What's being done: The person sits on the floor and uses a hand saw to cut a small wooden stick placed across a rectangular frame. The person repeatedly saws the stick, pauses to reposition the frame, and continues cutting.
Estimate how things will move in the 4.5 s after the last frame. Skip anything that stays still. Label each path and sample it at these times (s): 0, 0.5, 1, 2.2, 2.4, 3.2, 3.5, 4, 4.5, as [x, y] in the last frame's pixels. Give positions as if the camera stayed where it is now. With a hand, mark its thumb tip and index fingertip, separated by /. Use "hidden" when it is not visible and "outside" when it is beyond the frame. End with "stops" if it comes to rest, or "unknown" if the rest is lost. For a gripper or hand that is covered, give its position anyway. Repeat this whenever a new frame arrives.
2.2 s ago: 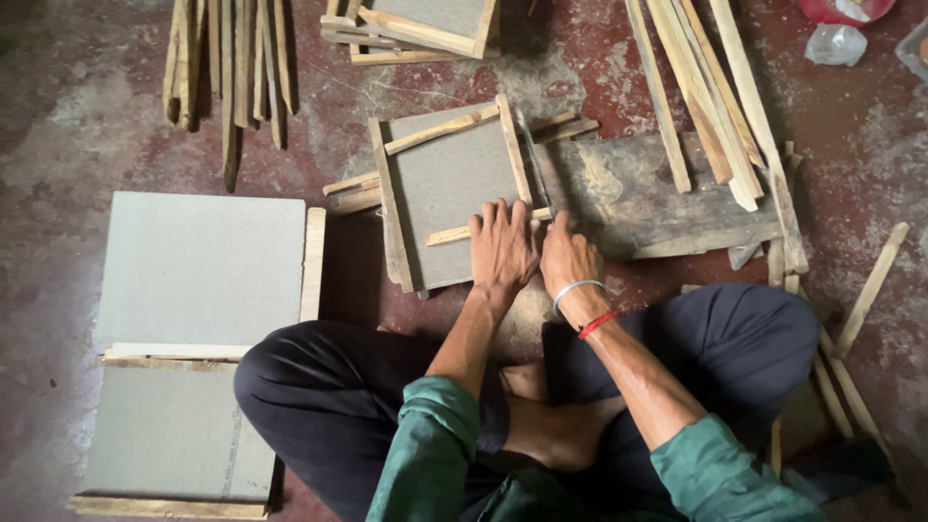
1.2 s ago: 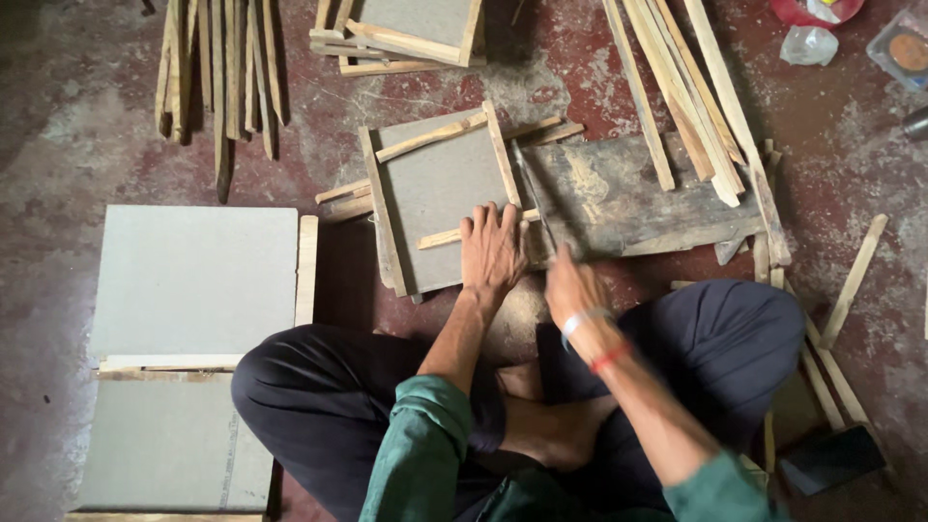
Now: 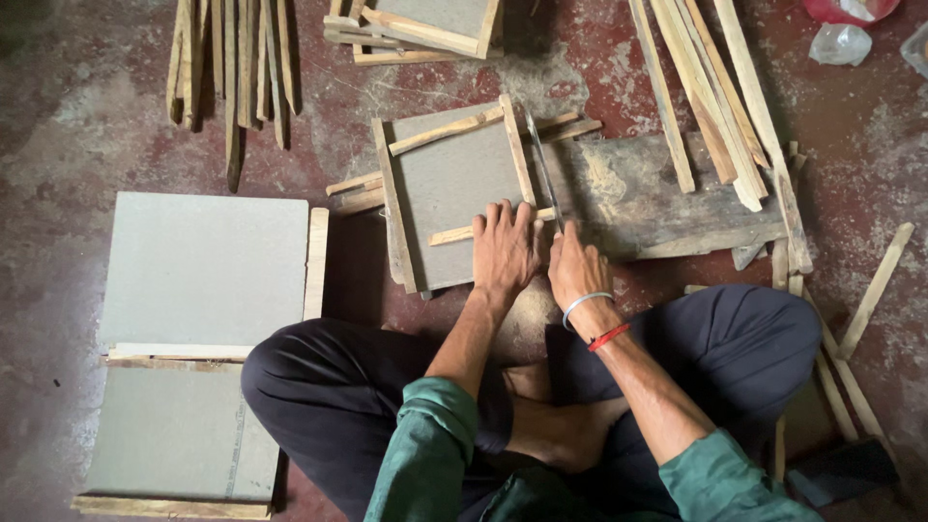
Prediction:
hand saw: [547, 183] [546, 184] [545, 181] [553, 212] [547, 185] [553, 207] [554, 213] [549, 182] [549, 185]

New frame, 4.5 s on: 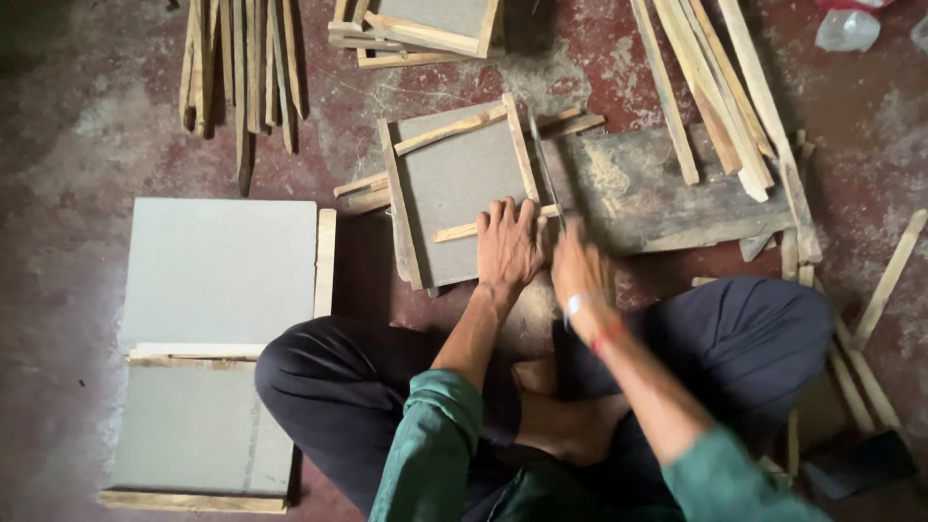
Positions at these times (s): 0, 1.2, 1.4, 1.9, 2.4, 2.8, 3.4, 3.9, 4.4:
hand saw: [551, 184] [551, 188] [551, 190] [551, 191] [551, 191] [552, 187] [551, 184] [555, 198] [553, 208]
right hand: [559, 242]/[569, 230] [557, 249]/[569, 234] [557, 253]/[571, 240] [556, 253]/[570, 242] [556, 255]/[569, 245] [558, 257]/[566, 249] [557, 251]/[565, 255] [560, 246]/[563, 251] [560, 260]/[568, 260]

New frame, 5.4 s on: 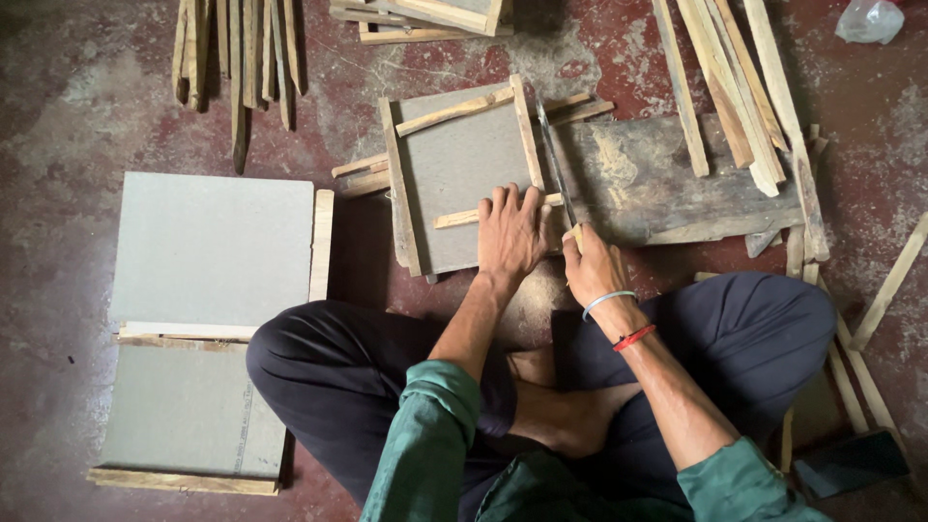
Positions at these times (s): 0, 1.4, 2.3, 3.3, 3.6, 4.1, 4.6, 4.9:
hand saw: [560, 181] [559, 179] [563, 207] [560, 176] [562, 182] [565, 208] [560, 175] [559, 178]

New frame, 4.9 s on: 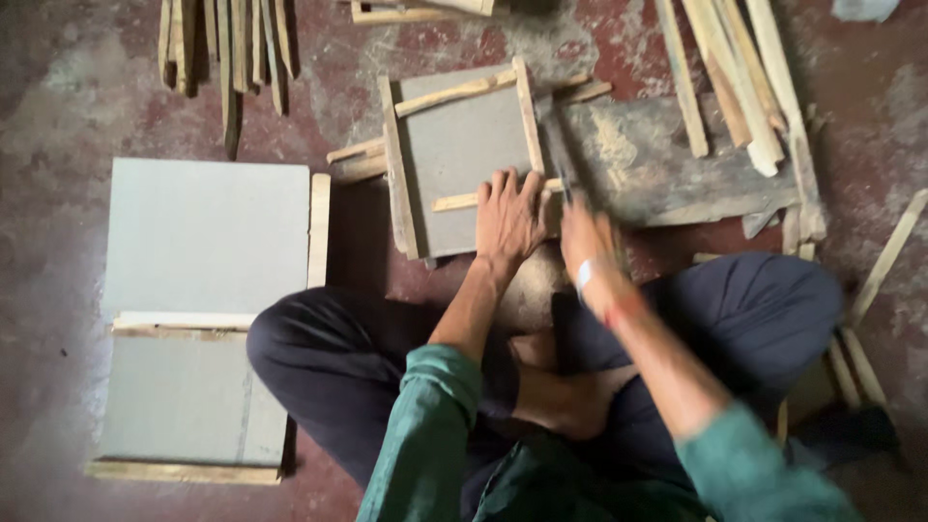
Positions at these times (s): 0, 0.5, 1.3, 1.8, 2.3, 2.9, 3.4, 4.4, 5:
hand saw: [561, 162] [556, 152] [563, 163] [567, 197] [560, 182] [606, 169] [586, 171] [580, 167] [564, 155]
right hand: [563, 225]/[571, 212] [566, 218]/[571, 223] [570, 214]/[573, 222] [570, 227]/[576, 226] [567, 226]/[574, 216] [604, 225]/[610, 240] [588, 230]/[594, 232] [583, 225]/[590, 228] [575, 216]/[582, 220]

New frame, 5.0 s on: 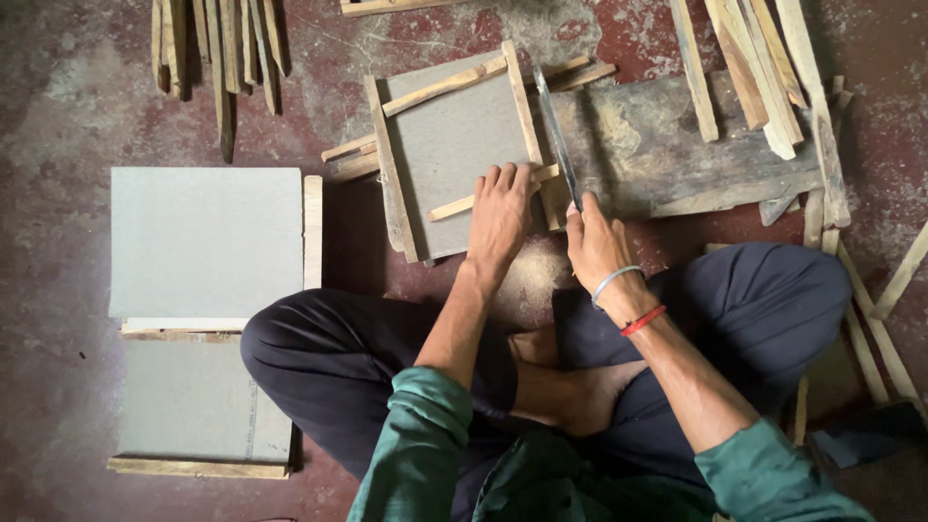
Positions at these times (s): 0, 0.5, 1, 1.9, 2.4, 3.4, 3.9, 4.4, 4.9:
hand saw: [558, 145] [549, 138] [549, 140] [564, 145] [555, 148] [558, 170] [557, 153] [558, 162] [555, 147]
right hand: [572, 209]/[580, 213] [566, 203]/[574, 203] [565, 206]/[575, 193] [572, 207]/[580, 203] [565, 213]/[573, 209] [570, 221]/[575, 209] [562, 204]/[570, 178] [568, 219]/[571, 206] [569, 198]/[577, 193]

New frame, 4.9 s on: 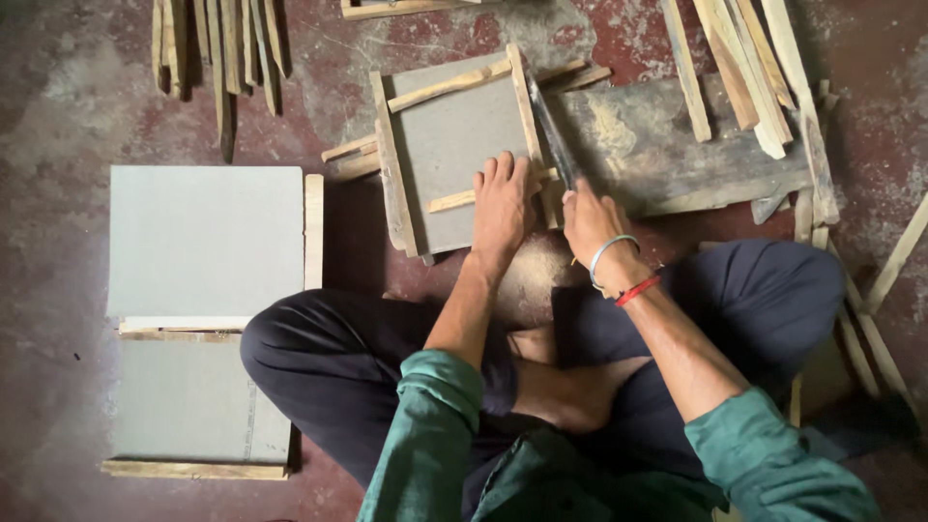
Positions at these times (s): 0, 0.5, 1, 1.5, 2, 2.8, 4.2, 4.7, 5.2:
hand saw: [554, 142] [552, 141] [558, 158] [555, 151] [553, 144] [554, 140] [560, 166] [557, 161] [552, 139]
right hand: [569, 192]/[576, 187] [564, 196]/[574, 194] [569, 215]/[577, 215] [567, 207]/[577, 209] [567, 200]/[575, 192] [561, 195]/[569, 196] [571, 219]/[574, 212] [566, 223]/[568, 211] [563, 207]/[570, 206]

